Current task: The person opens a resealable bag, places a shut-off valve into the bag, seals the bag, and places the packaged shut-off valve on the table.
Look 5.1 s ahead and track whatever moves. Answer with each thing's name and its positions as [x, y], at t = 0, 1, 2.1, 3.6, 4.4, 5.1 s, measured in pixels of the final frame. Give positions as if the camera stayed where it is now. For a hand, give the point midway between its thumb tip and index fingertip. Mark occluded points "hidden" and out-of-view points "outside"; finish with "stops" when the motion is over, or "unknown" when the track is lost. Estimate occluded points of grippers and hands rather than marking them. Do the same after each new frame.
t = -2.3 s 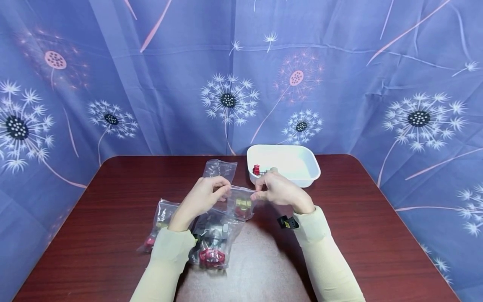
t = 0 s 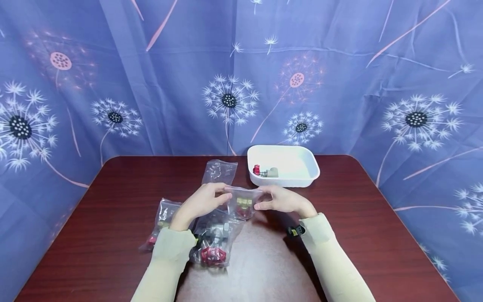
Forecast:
clear zip bag containing brass valve with red handwheel: [244, 204] [243, 201] [261, 222] [268, 241] stops
left hand: [236, 194] [234, 198] [252, 215] [253, 221] [211, 164] [210, 183]
right hand: [255, 205] [245, 203] [271, 225] [283, 241] [269, 203] [256, 173]

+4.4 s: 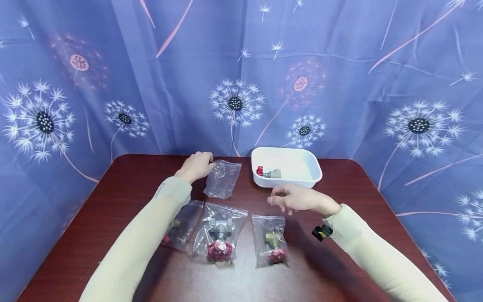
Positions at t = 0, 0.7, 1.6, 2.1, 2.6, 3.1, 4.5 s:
clear resealable plastic bag: [223, 180] [224, 180] [234, 181] [235, 182] [237, 181] [239, 183] [242, 183]
left hand: [216, 165] [215, 184] [224, 187] [226, 188] [226, 184] [228, 183] [237, 189]
right hand: [273, 204] [261, 175] [256, 152] [258, 153] [253, 167] [253, 175] [254, 172]

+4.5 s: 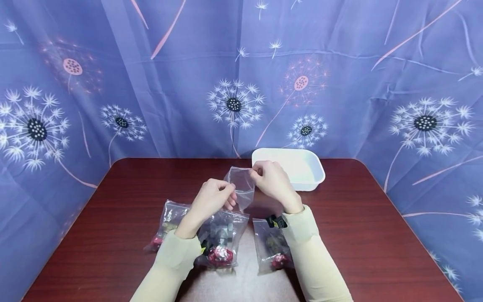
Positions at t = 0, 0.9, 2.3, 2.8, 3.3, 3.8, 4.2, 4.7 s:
left hand: [237, 193] [238, 188] [236, 197] [234, 197] [234, 197] [232, 195] [230, 193] [227, 191]
right hand: [254, 175] [260, 174] [269, 167] [280, 163] [283, 164] [280, 175] [273, 174] [270, 173]

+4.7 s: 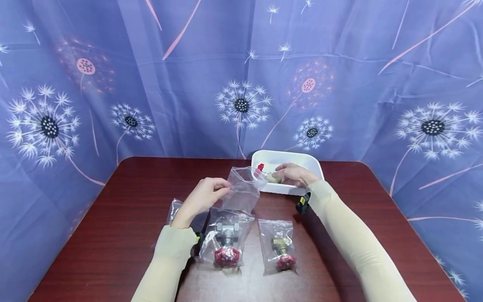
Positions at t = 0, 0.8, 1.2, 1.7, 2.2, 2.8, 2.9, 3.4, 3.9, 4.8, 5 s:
clear resealable plastic bag: [244, 189] [244, 189] [243, 188] [245, 190] [245, 190] [245, 195] [245, 196] [247, 199] [250, 198] stops
beige shut-off valve with red handwheel: [270, 174] [278, 169] [280, 168] [286, 161] [269, 158] [257, 171] [257, 172] [253, 174] [252, 179] [256, 188] [258, 190]
left hand: [234, 191] [234, 190] [233, 189] [236, 191] [237, 191] [239, 194] [241, 194] [250, 191] [252, 187] [253, 182] [256, 179]
right hand: [276, 174] [286, 164] [287, 160] [291, 151] [273, 151] [260, 161] [259, 163] [254, 165] [251, 171] [253, 181] [254, 181]

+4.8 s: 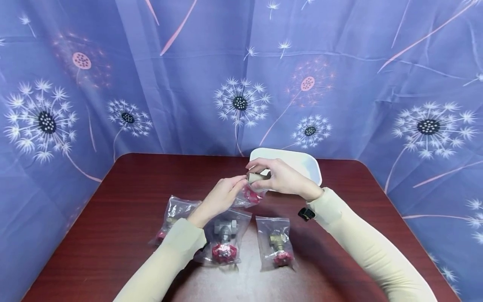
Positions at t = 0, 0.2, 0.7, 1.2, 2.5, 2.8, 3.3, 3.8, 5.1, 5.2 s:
beige shut-off valve with red handwheel: [255, 186] [257, 188] [255, 191] [256, 191] [251, 195] [252, 197] [249, 196] [254, 190] [258, 189] [258, 190]
left hand: [252, 180] [255, 177] [254, 173] [252, 173] [250, 174] [255, 179] [247, 180] [248, 176] [242, 181] [243, 182]
right hand: [252, 179] [253, 179] [261, 174] [268, 188] [256, 186] [256, 187] [258, 187] [266, 183] [269, 175] [269, 172]

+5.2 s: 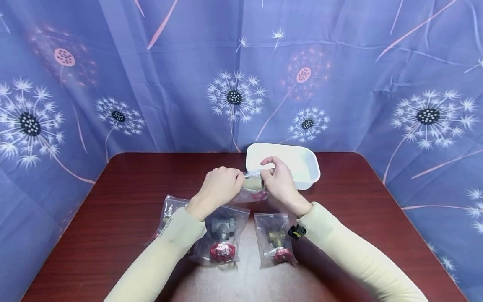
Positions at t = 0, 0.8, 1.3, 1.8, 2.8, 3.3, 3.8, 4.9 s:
clear resealable plastic bag: [252, 187] [250, 193] [248, 194] [248, 197] stops
beige shut-off valve with red handwheel: [255, 187] [248, 201] stops
right hand: [266, 169] [269, 174] [264, 184] [265, 188] [261, 179] [239, 184] [236, 184] [245, 185]

